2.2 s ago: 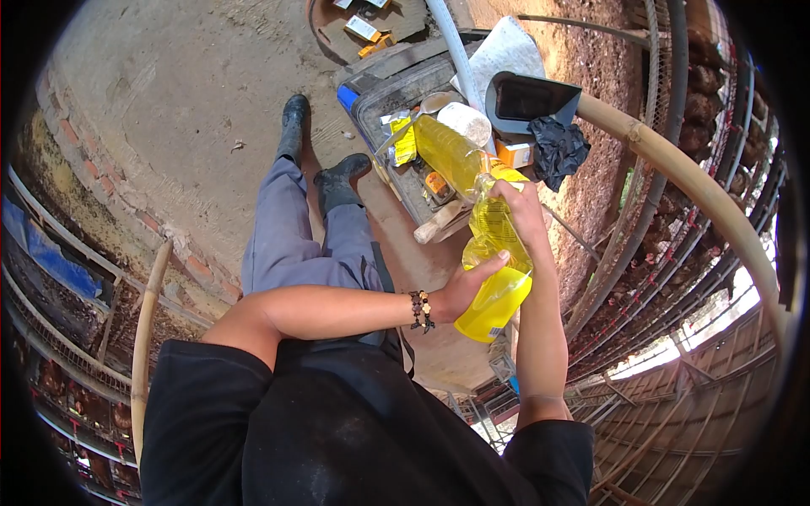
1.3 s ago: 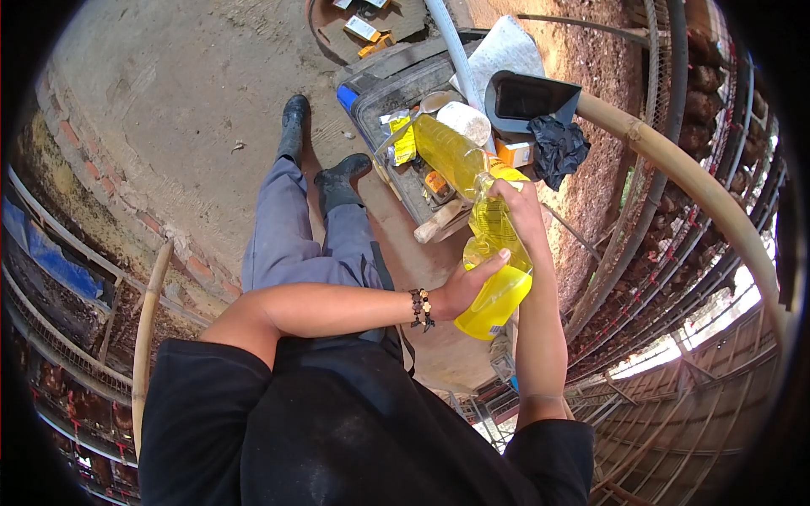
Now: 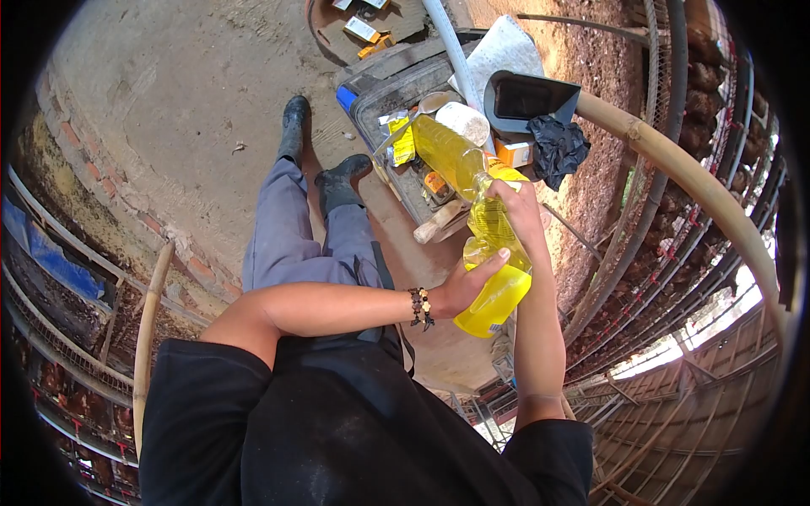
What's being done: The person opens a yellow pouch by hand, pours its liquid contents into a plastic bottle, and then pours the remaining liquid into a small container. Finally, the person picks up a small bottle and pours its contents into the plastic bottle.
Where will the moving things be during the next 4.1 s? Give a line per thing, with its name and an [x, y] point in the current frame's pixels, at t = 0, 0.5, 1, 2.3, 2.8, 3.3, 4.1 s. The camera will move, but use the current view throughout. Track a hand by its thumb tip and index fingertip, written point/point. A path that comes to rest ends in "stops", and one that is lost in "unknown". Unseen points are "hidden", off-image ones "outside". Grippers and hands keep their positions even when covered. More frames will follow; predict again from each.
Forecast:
yellow and clear plastic pouch: [499, 257] [490, 258] [493, 257] [492, 256] [478, 248] [456, 229] [465, 220]
left hand: [505, 249]/[515, 254] [497, 254]/[507, 260] [502, 253]/[513, 259] [498, 251]/[507, 255] [485, 252]/[491, 253] [444, 244]/[445, 233] [456, 180]/[497, 160]
right hand: [490, 187]/[489, 194] [491, 187]/[488, 194] [490, 187]/[488, 193] [489, 187]/[487, 194] [495, 185]/[491, 189] [494, 193]/[487, 202] [494, 205]/[486, 203]

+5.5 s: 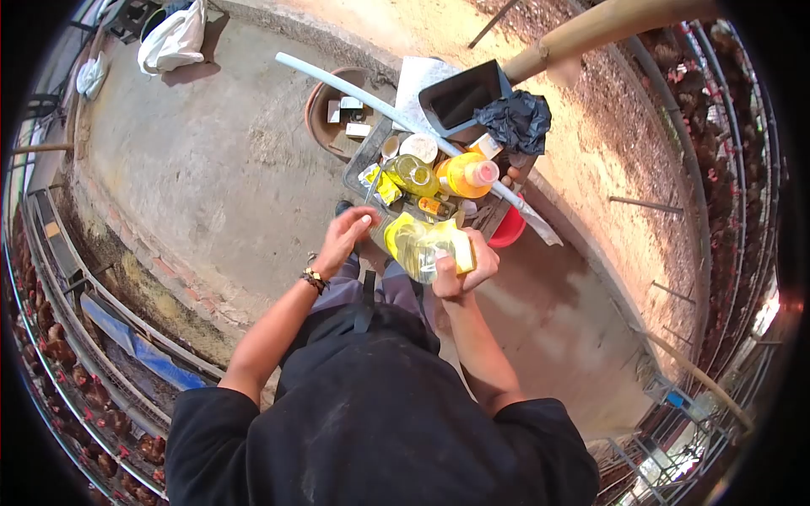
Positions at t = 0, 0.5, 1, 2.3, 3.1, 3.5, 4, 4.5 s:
yellow and clear plastic pouch: [428, 247] [532, 229] [641, 216] [724, 302] [728, 330] [692, 266] [691, 230] [635, 126]
left hand: [368, 219]/[373, 207] [429, 197]/[474, 189] [488, 153]/[531, 131] [665, 262]/[671, 246] [735, 278]/[742, 274] [654, 229]/[656, 203] [371, 257]/[371, 251] [338, 322]/[333, 323]
right hand: [445, 253]/[458, 232] [651, 237]/[633, 205] [757, 246]/[752, 252] [763, 286]/[761, 294] [764, 331]/[762, 329] [748, 269]/[755, 275] [727, 202]/[731, 207] [705, 72]/[715, 92]

